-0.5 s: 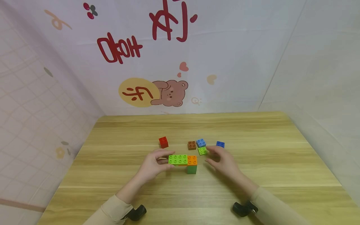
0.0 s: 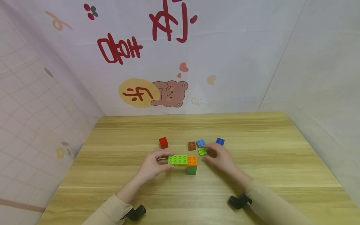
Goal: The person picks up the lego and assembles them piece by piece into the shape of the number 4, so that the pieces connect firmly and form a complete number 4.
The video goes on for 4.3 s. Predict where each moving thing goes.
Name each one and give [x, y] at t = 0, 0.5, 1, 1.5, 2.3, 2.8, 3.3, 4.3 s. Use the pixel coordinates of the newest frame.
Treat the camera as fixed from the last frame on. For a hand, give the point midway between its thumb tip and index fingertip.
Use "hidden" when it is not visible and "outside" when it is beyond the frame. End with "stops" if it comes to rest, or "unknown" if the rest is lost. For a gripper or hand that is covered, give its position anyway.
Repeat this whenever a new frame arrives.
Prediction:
small lime green brick: [202, 151] [202, 151] [203, 152] [203, 155] [203, 153] [196, 156] [193, 160] [192, 159]
right hand: [203, 153] [202, 153] [202, 153] [203, 156] [202, 155] [196, 159] [192, 162] [191, 161]

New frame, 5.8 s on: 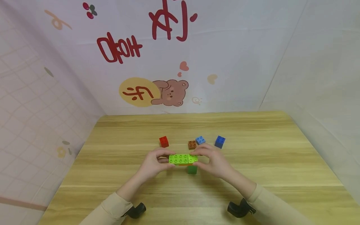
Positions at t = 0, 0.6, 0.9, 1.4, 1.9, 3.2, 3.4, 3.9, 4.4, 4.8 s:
right hand: [192, 161] [192, 161] [192, 161] [191, 161] [198, 160] [227, 142] [225, 143] [223, 142] stops

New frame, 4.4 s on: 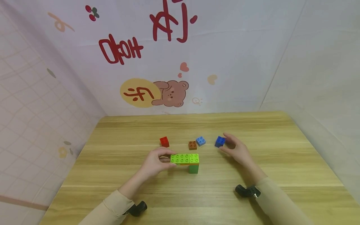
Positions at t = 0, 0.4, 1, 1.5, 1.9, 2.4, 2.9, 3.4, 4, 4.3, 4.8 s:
dark blue brick: [220, 142] [220, 143] [215, 143] [201, 149] [196, 154] stops
right hand: [223, 141] [222, 143] [217, 143] [203, 149] [197, 154] [195, 156] stops

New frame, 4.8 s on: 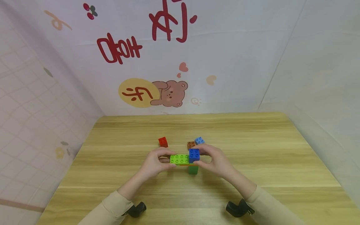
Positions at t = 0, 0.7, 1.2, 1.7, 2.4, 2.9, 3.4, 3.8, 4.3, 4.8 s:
red brick: [163, 142] [163, 142] [163, 142] [163, 142] [163, 143] [163, 143] [164, 144] [167, 143] [172, 151] [173, 153]
left hand: [176, 162] [176, 159] [165, 145] [163, 138] [165, 142] [164, 144] [164, 144] [168, 143] [172, 151] [174, 154]

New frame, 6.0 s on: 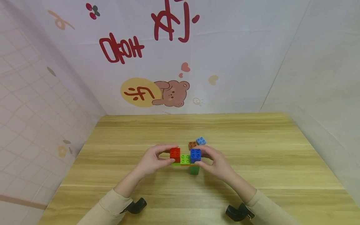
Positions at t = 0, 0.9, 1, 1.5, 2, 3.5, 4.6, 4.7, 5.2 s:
right hand: [195, 157] [195, 157] [195, 157] [194, 157] [194, 157] [195, 158] [205, 153] [207, 151] [207, 144]

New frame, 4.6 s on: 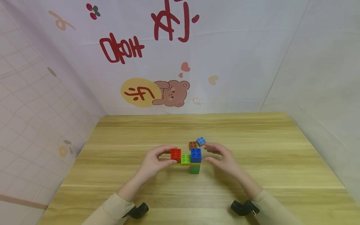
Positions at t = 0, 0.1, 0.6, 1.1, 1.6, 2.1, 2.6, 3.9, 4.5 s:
light blue brick: [201, 141] [201, 141] [201, 141] [201, 141] [202, 141] [202, 142] [202, 144] [208, 141] [199, 150]
right hand: [205, 153] [207, 150] [207, 143] [204, 141] [202, 141] [202, 142] [203, 144] [207, 142] [199, 151]

